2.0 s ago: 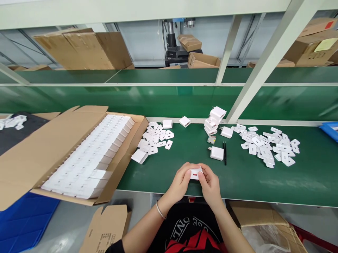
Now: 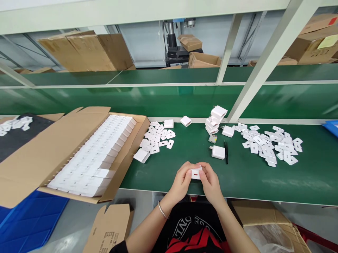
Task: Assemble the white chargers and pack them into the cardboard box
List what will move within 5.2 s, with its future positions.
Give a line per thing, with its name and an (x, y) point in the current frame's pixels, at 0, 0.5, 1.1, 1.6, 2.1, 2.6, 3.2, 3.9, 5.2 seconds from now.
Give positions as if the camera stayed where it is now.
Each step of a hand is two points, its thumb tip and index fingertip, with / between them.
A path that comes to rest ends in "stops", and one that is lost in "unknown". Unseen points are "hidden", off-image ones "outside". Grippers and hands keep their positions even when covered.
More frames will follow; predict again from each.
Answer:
white charger: (196, 173) (196, 171) (197, 174) (196, 173) (195, 165) (195, 166) (108, 156) (106, 163) (108, 165)
white charger: (218, 153) (218, 153) (218, 153) (218, 153) (218, 153) (218, 153) (218, 153) (218, 153) (188, 168)
left hand: (192, 169)/(201, 169) (188, 168)/(199, 166) (197, 174)/(202, 170) (192, 172)/(201, 170) (183, 163)/(191, 158) (188, 161)/(196, 154) (116, 155)/(112, 150) (118, 156)/(115, 152) (184, 156)/(194, 163)
right hand: (200, 169)/(196, 167) (200, 170)/(196, 165) (201, 172)/(197, 167) (202, 172)/(197, 166) (197, 174)/(201, 160) (198, 174)/(199, 159) (199, 168)/(199, 158) (217, 161)/(218, 148) (234, 155)/(230, 149)

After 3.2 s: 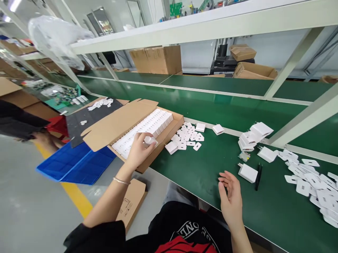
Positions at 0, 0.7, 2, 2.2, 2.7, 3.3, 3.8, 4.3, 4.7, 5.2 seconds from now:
white charger: (150, 141) (147, 145) stops
white charger: (248, 173) (248, 173) (213, 176) (214, 178) (217, 177) (221, 176) (219, 180) (216, 182) stops
white charger end cap: hidden hidden (270, 182) (230, 185) (217, 179) (220, 180) (218, 182) (215, 184) stops
left hand: (155, 142)/(154, 138) (156, 143)/(154, 139) (212, 163)/(219, 175) (214, 166)/(220, 176) (213, 168)/(216, 179) (218, 175)/(222, 173) (217, 178)/(225, 177) (214, 182)/(222, 181) (211, 179)/(220, 181) (212, 179)/(219, 181)
right hand: (221, 182)/(224, 172) (244, 184)/(250, 170) (270, 185)/(266, 176) (232, 189)/(227, 174) (218, 182)/(211, 167) (226, 178)/(219, 172) (235, 181)/(218, 174) (220, 179)/(215, 176) stops

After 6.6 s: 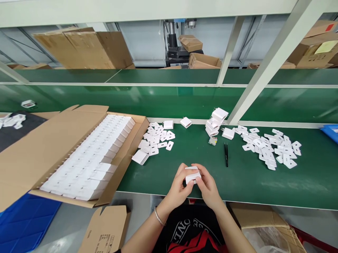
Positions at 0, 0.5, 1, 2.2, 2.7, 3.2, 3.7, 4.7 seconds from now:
white charger: (193, 176) (194, 177) (193, 177) (111, 154) (110, 157) (108, 160) stops
white charger: (168, 124) (168, 124) (168, 124) (168, 124) (168, 124) (170, 124) (178, 145) (193, 174)
white charger end cap: hidden hidden hidden hidden hidden hidden (244, 152) (205, 174)
left hand: (194, 180)/(198, 173) (191, 177)/(200, 172) (188, 175)/(198, 171) (116, 155)/(115, 148) (124, 145)/(121, 141) (173, 127)/(171, 120) (179, 150)/(182, 136) (191, 169)/(201, 170)
right hand: (196, 175)/(191, 166) (198, 174)/(193, 169) (196, 175)/(192, 169) (197, 170)/(196, 162) (217, 168)/(215, 162) (251, 152)/(244, 144) (249, 159)/(247, 154) (212, 177)/(207, 166)

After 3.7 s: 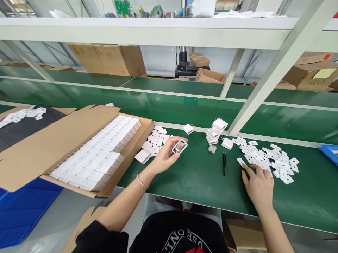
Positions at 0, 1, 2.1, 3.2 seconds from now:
white charger: (180, 147) (190, 176) (192, 178) (192, 179)
white charger end cap: (241, 162) (201, 177) (192, 181) (192, 182)
left hand: (180, 152)/(183, 141) (189, 171)/(198, 175) (191, 179)/(197, 174) (188, 178)/(197, 175)
right hand: (245, 170)/(244, 165) (207, 181)/(203, 169) (200, 176)/(195, 173) (193, 180)/(194, 173)

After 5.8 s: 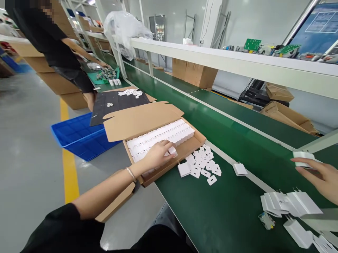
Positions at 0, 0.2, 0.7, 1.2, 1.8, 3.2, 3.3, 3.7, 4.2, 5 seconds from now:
white charger: hidden (269, 194) (231, 227) (235, 236) (242, 249) outside outside outside outside outside
left hand: (174, 153)/(173, 148) (173, 155)/(174, 151) (193, 181)/(197, 174) (225, 238)/(237, 233) (237, 238)/(244, 240) outside outside outside outside outside

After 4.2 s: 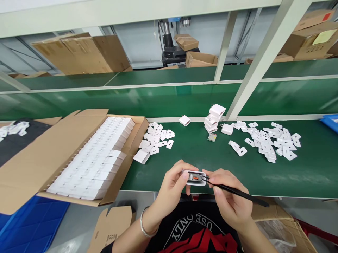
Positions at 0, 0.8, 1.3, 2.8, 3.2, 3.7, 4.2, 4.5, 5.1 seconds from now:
white charger: (195, 178) (194, 177) (191, 174) (199, 172) (196, 172) (196, 171) (194, 172) (194, 173) (185, 170)
white charger end cap: (242, 151) (242, 151) (242, 151) (200, 173) (197, 173) (197, 174) (195, 173) (194, 175) hidden
black tweezers: (231, 189) (232, 183) (234, 172) (205, 151) stops
left hand: (189, 170)/(198, 173) (188, 170)/(196, 171) (184, 169)/(193, 169) (195, 170)/(199, 167) (193, 169)/(198, 166) (192, 174)/(199, 166) (189, 172)/(198, 168) (189, 172)/(197, 170) (178, 168)/(179, 162)
right hand: (213, 187)/(210, 182) (216, 181)/(211, 177) (219, 168)/(214, 167) (204, 175)/(197, 168) (202, 174)/(195, 163) (199, 169)/(194, 165) (197, 171)/(195, 166) (196, 172)/(193, 168) (198, 171)/(197, 156)

